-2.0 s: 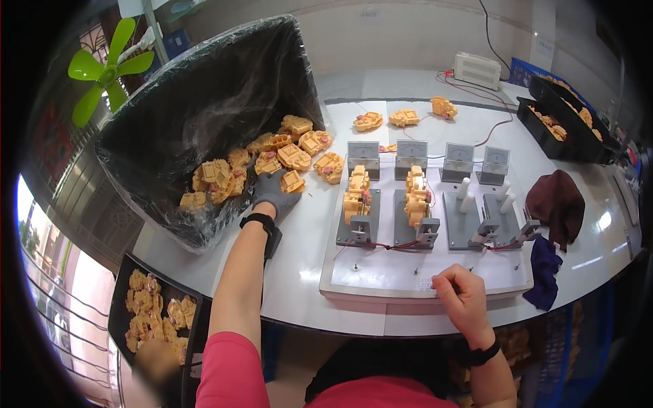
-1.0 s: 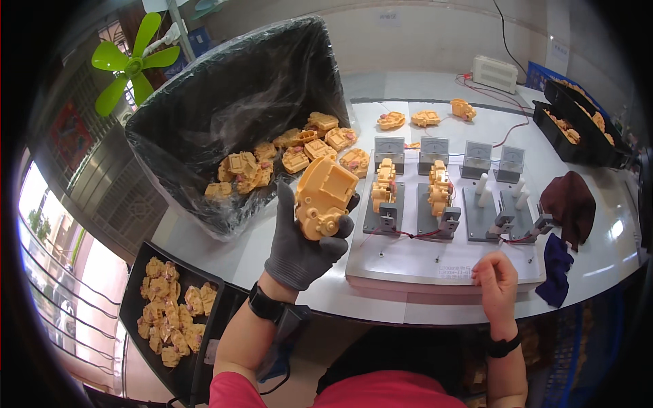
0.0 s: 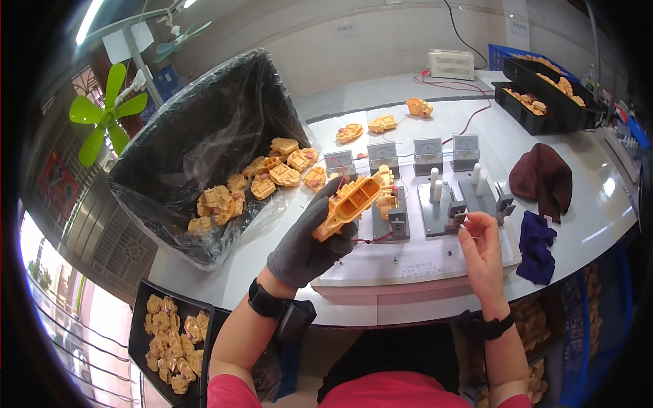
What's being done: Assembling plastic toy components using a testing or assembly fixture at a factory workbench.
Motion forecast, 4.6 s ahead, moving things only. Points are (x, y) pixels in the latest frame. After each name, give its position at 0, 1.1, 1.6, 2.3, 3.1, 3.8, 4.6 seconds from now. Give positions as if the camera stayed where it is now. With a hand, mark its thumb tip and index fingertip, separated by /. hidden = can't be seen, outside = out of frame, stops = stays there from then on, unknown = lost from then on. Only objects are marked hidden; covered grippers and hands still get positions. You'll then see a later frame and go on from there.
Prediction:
yellow plastic toy gearbox: (350, 205) (425, 162) (430, 181) stops
left hand: (324, 200)/(345, 180) (424, 176)/(416, 140) (408, 193)/(424, 168) (351, 300)/(350, 273) (323, 286)/(315, 270) (317, 280)/(303, 261) unknown
right hand: (462, 235)/(467, 217) (445, 236)/(450, 225) (434, 233)/(438, 219) (442, 221)/(439, 241) (442, 229)/(447, 234) (428, 253)/(431, 250) (437, 251)/(442, 250)

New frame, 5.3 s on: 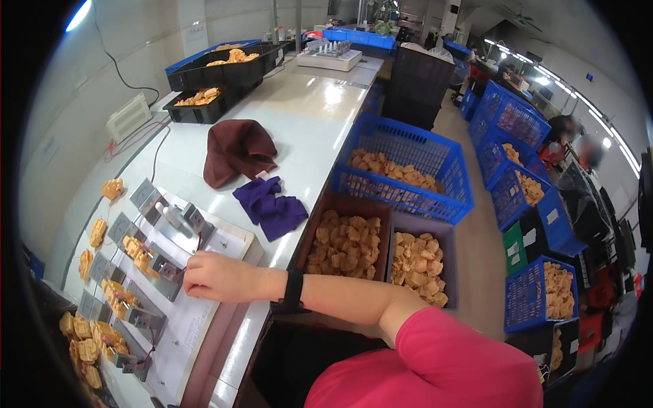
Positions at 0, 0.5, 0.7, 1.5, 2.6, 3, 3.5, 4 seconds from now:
right hand: (194, 296)/(195, 292) (194, 297)/(197, 295) (196, 296)/(198, 294) (212, 283)/(206, 282) (209, 289)/(206, 285) (210, 288)/(206, 285) (145, 257)/(137, 233) (150, 266)/(143, 246)

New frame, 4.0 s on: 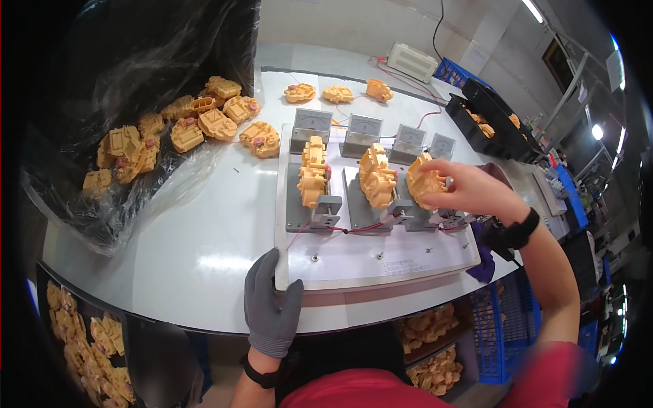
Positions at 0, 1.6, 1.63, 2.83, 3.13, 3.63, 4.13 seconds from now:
left hand: (295, 286)/(274, 254) (274, 288)/(254, 254) (275, 288)/(254, 254) (280, 287)/(261, 254) (275, 284)/(256, 252) (269, 295)/(251, 257) (270, 297)/(249, 260)
right hand: (431, 197)/(431, 177) (429, 194)/(417, 182) (429, 194)/(418, 182) (420, 200)/(420, 188) (417, 199)/(419, 188) (454, 250)/(453, 241) (428, 254)/(429, 251)

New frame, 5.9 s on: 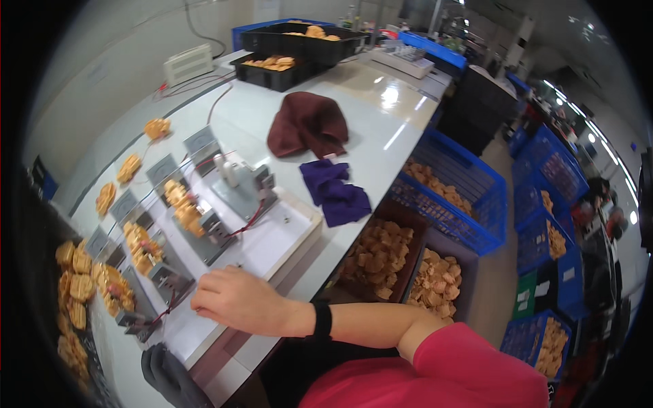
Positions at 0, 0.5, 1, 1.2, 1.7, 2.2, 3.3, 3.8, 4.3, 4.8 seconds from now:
left hand: (165, 359)/(156, 348) (164, 352)/(156, 346) (165, 351)/(156, 346) (165, 351)/(155, 346) (164, 351)/(155, 346) (169, 356)/(159, 351) (170, 354)/(159, 347) (180, 350)/(167, 344) (183, 354)/(170, 344) (184, 358)/(170, 350)
right hand: (203, 313)/(202, 306) (195, 311)/(200, 309) (192, 296)/(193, 296) (193, 293)/(191, 295) (192, 276)/(206, 305) (203, 278)/(220, 309) (207, 273)/(221, 301) (253, 262)/(250, 258) (255, 257)/(251, 249) (222, 318)/(206, 305)

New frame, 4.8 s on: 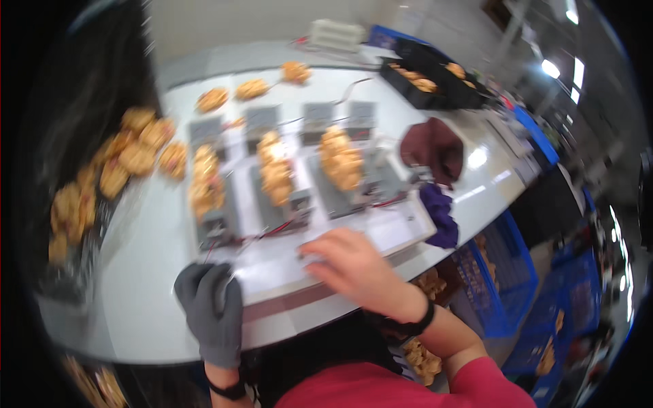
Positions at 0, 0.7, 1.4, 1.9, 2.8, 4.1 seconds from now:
left hand: (231, 288)/(222, 273) (222, 272)/(207, 261) (213, 269)/(201, 256) (220, 270)/(207, 258) (236, 278)/(232, 271) (230, 283)/(225, 276)
right hand: (314, 270)/(309, 251) (276, 252)/(281, 249) (274, 249)/(281, 247) (277, 251)/(283, 247) (358, 228)/(344, 242) (344, 236)/(331, 243)

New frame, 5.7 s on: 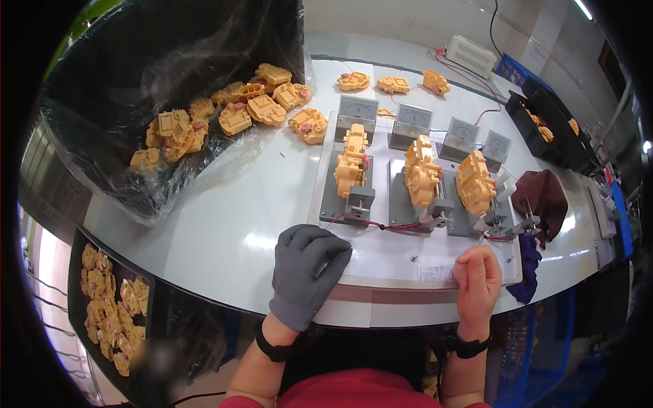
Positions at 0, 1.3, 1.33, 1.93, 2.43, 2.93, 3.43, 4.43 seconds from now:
right hand: (474, 256)/(460, 264) (472, 251)/(455, 258) (472, 251)/(455, 259) (469, 251)/(453, 258) (469, 252)/(452, 258) (466, 251)/(451, 258) (464, 252)/(450, 259) (456, 253)/(443, 255)

